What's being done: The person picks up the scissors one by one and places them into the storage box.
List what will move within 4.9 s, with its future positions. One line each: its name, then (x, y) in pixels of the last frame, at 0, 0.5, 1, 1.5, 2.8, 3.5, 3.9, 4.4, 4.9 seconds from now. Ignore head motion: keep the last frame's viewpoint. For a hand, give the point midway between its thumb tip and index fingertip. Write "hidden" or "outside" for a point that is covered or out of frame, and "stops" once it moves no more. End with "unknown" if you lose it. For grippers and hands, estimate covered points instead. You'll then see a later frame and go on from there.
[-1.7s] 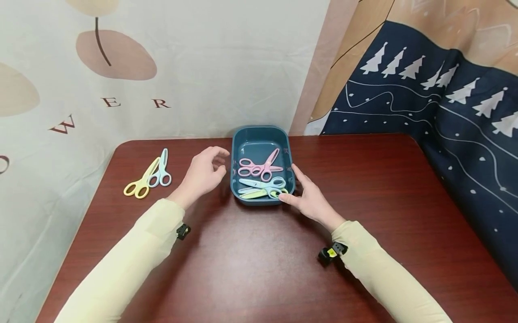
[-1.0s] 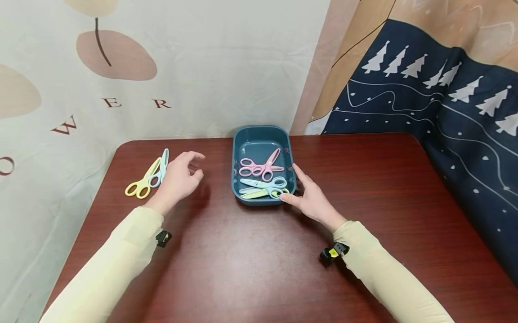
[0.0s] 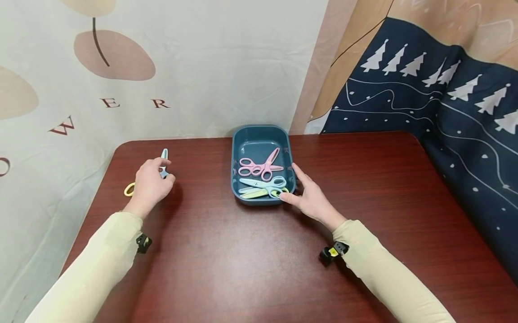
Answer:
light blue scissors: (163, 168) (163, 169) (163, 170) (163, 169) (184, 170) (193, 170) (196, 168) (196, 166) (202, 163)
left hand: (162, 169) (156, 172) (156, 175) (159, 176) (176, 177) (180, 172) (179, 168) (179, 167) (183, 163)

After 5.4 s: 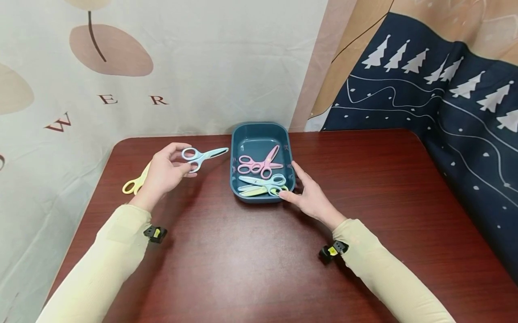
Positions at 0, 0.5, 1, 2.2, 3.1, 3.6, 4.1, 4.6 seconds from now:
light blue scissors: (203, 156) (206, 153) (206, 150) (225, 152) (241, 154) (248, 157) (256, 162) (258, 165)
left hand: (184, 157) (189, 155) (188, 152) (205, 149) (222, 149) (230, 151) (236, 154) (238, 157)

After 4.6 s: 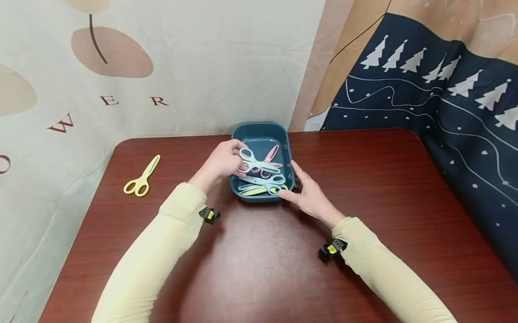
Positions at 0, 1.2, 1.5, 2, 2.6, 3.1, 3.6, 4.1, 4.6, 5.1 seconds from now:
light blue scissors: (258, 165) (260, 178) stops
left hand: (238, 156) (244, 166) (243, 163) (237, 160) (228, 159) (221, 160) (211, 161) (199, 162) (189, 162) (176, 162)

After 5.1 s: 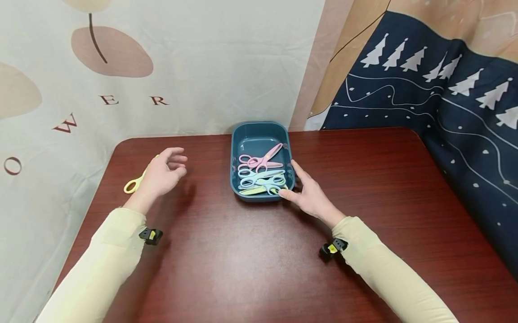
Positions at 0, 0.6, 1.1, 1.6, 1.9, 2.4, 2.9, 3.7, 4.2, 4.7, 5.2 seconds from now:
yellow scissors: (140, 179) (140, 179) (140, 179) (140, 179) (140, 179) (147, 176) (146, 176) (151, 176) (161, 175) (174, 174) (186, 172)
left hand: (175, 159) (161, 160) (148, 164) (138, 171) (135, 174) (130, 178) (131, 183) (137, 184) (148, 183) (161, 181) (175, 179)

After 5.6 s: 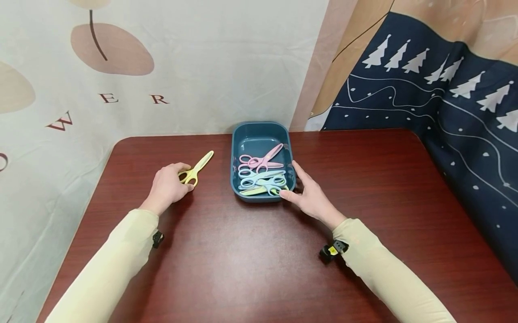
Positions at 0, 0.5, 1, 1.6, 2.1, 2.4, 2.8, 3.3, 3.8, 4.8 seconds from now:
yellow scissors: (195, 170) (201, 170) (202, 169) (203, 169) (202, 169) (201, 167) (199, 163) (196, 160) (195, 156) (198, 147)
left hand: (184, 176) (189, 175) (191, 175) (194, 174) (189, 171) (184, 166) (179, 159) (178, 156) (176, 152) (180, 142)

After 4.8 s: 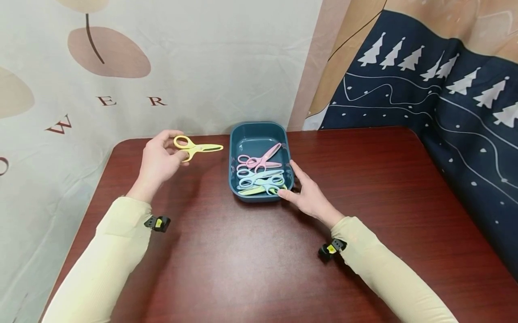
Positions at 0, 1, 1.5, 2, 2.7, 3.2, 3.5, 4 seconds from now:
yellow scissors: (196, 148) (214, 140) (227, 140) (238, 139) (251, 138) (257, 141) (260, 141) (263, 142)
left hand: (178, 143) (195, 134) (209, 133) (220, 131) (233, 128) (239, 130) (243, 131) (248, 129)

